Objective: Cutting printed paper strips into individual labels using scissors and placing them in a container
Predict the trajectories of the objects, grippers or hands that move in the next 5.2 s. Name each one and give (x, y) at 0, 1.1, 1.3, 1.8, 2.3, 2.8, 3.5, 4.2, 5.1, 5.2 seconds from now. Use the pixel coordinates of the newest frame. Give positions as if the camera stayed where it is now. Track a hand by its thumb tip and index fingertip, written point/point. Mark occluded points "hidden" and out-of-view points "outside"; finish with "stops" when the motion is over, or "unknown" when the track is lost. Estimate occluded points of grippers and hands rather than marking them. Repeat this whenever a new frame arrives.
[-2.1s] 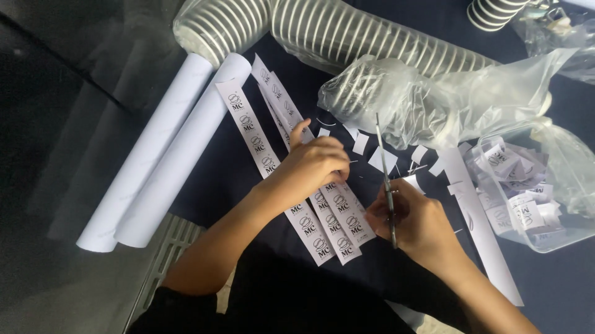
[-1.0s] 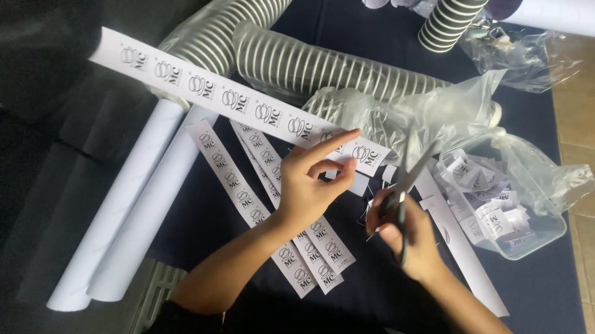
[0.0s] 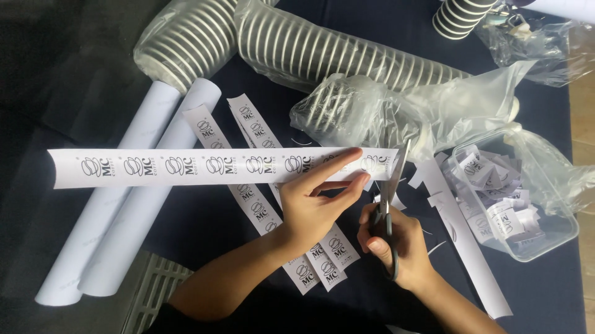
black-handled scissors: (386, 198) (386, 200) (386, 200) (384, 199) (383, 198) (382, 198) (378, 210) (369, 212) (372, 208) (373, 206)
printed paper label strip: (225, 166) (225, 166) (226, 166) (224, 165) (225, 167) (226, 166) (223, 167) (243, 166) (250, 173) (250, 173)
left hand: (365, 177)/(357, 152) (364, 180)/(356, 154) (364, 180)/(355, 154) (362, 178)/(353, 152) (361, 179)/(353, 153) (361, 177)/(352, 151) (344, 164)/(343, 141) (361, 174)/(354, 154) (365, 178)/(359, 157) (365, 177)/(358, 157)
right hand: (371, 242)/(363, 226) (374, 244)/(359, 226) (373, 246)/(360, 228) (372, 245)/(359, 230) (367, 240)/(358, 229) (359, 227)/(365, 242) (362, 244)/(352, 237) (351, 247)/(350, 239) (349, 234)/(358, 251) (350, 232)/(353, 247)

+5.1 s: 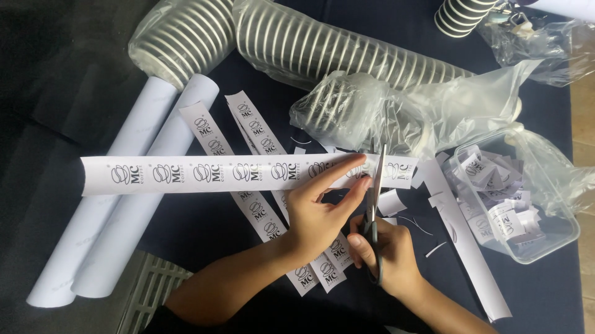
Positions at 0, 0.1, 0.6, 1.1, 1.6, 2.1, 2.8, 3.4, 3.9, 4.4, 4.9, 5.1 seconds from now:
black-handled scissors: (373, 209) (373, 207) (371, 206) (351, 221) (373, 218) (370, 215) (375, 210) (375, 209) (375, 208) (374, 205) (378, 201) (374, 213)
printed paper label strip: (248, 173) (248, 172) (229, 172) (202, 143) (242, 158) (253, 164) (269, 173) (271, 173) (273, 170) (273, 171) (257, 171) (248, 165)
left hand: (366, 178)/(361, 157) (366, 178)/(360, 157) (365, 177)/(360, 157) (333, 154)/(329, 136) (343, 160)/(341, 136) (350, 171)/(342, 147) (365, 186)/(358, 164) (365, 185)/(358, 163) (363, 186)/(355, 162) (363, 184)/(356, 161) (360, 182)/(355, 155) (341, 165)/(341, 145)
right hand: (349, 235)/(358, 252) (350, 232)/(353, 248) (347, 229)/(346, 239) (357, 246)/(332, 257) (364, 258)/(350, 247) (355, 255)/(348, 243) (358, 248)/(352, 242) (357, 244)/(352, 240) (357, 246)/(351, 239) (349, 236)/(357, 254) (352, 230)/(350, 239) (357, 248)/(344, 238)

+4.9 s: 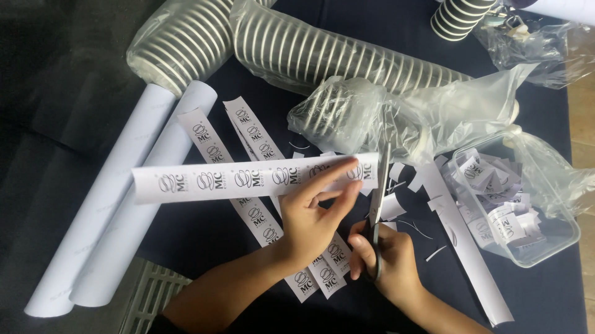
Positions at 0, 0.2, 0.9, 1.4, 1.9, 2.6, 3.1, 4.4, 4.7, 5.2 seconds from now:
black-handled scissors: (377, 206) (374, 219) (371, 214) (372, 214) (370, 215) (370, 216) (369, 211) stops
printed paper label strip: (256, 178) (246, 173) (285, 175) (289, 177) (287, 177) (290, 178) (288, 175) (307, 176) stops
left hand: (359, 189)/(353, 162) (340, 171)/(339, 151) (358, 182)/(356, 168) (359, 184)/(358, 171) (359, 188)/(355, 171) (361, 191)/(356, 170) (358, 188)/(355, 168) (361, 183)/(361, 167) stops
right hand: (352, 236)/(350, 245) (357, 255)/(344, 244) (352, 252)/(349, 251) (352, 250)/(349, 254) (352, 254)/(346, 247) (353, 251)/(351, 261) (344, 241)/(351, 254) (351, 249)/(343, 242) (350, 247)/(345, 244) (348, 244)/(344, 244)

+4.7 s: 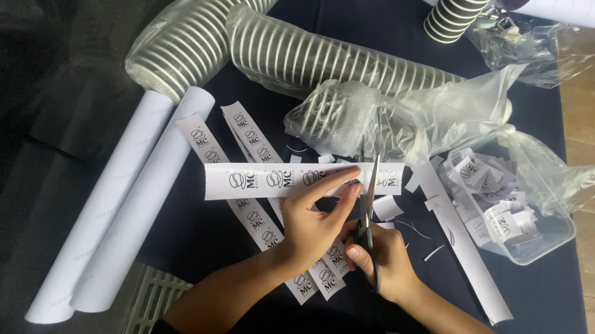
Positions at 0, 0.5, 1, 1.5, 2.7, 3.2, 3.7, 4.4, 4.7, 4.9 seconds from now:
printed paper label strip: (304, 179) (303, 180) (302, 180) (294, 167) (327, 175) (311, 175) (324, 168) (342, 178) stops
left hand: (357, 186)/(357, 171) (357, 185)/(356, 171) (356, 184)/(354, 169) (338, 173)/(341, 154) (358, 189)/(351, 169) (360, 192)/(351, 165) (343, 179)/(337, 157) (352, 183)/(350, 165) stops
right hand: (348, 248)/(343, 245) (345, 245)/(342, 245) (339, 238)/(342, 245) (355, 248)/(342, 240) (345, 240)/(353, 258) (343, 236)/(341, 246) (343, 258)/(337, 244) (346, 252)/(339, 244) (341, 247)/(339, 244) (341, 247)/(338, 244)

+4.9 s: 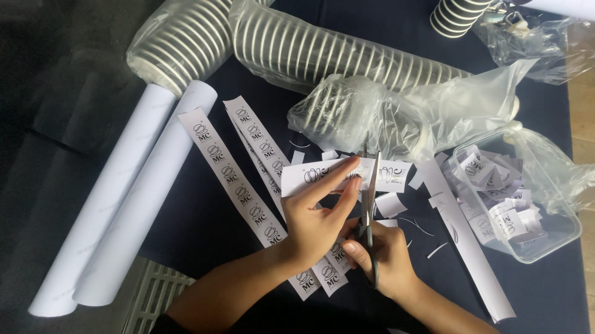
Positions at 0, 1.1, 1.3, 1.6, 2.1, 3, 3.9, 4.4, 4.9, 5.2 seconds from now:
printed paper label strip: (346, 174) (342, 155) (356, 164) (365, 172) (365, 172) (351, 171) (381, 169) (381, 171) (380, 168) (360, 166)
left hand: (356, 180)/(355, 161) (352, 173)/(338, 154) (349, 172)/(349, 157) (362, 182)/(357, 167) (363, 182)/(358, 167) (357, 180)/(360, 167) (358, 175)/(362, 164) (359, 176)/(364, 163) (359, 177)/(363, 163) (355, 174)/(360, 159)
right hand: (344, 243)/(340, 241) (350, 249)/(341, 236) (354, 245)/(344, 234) (352, 243)/(345, 236) (349, 241)/(342, 238) (342, 229)/(340, 238) (348, 243)/(345, 237) (347, 240)/(345, 239) (340, 232)/(343, 241) (341, 229)/(343, 246)

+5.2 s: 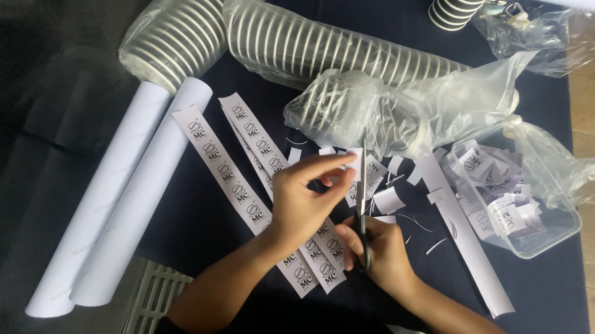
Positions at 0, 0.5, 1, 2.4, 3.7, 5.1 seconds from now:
black-handled scissors: (362, 199) (430, 162) (395, 165) (455, 194) outside (585, 174)
bunch of cut paper labels: (368, 178) (368, 178) (367, 198) (379, 181) (536, 165) (510, 171)
left hand: (351, 171)/(355, 156) (347, 186)/(348, 169) (356, 201)/(359, 179) (353, 190)/(366, 174) (507, 159)/(519, 154) (506, 189)/(538, 163)
right hand: (338, 227)/(340, 244) (391, 181)/(414, 178) (368, 188)/(386, 185) (475, 226)/(489, 198) (575, 189)/outside (554, 192)/(564, 191)

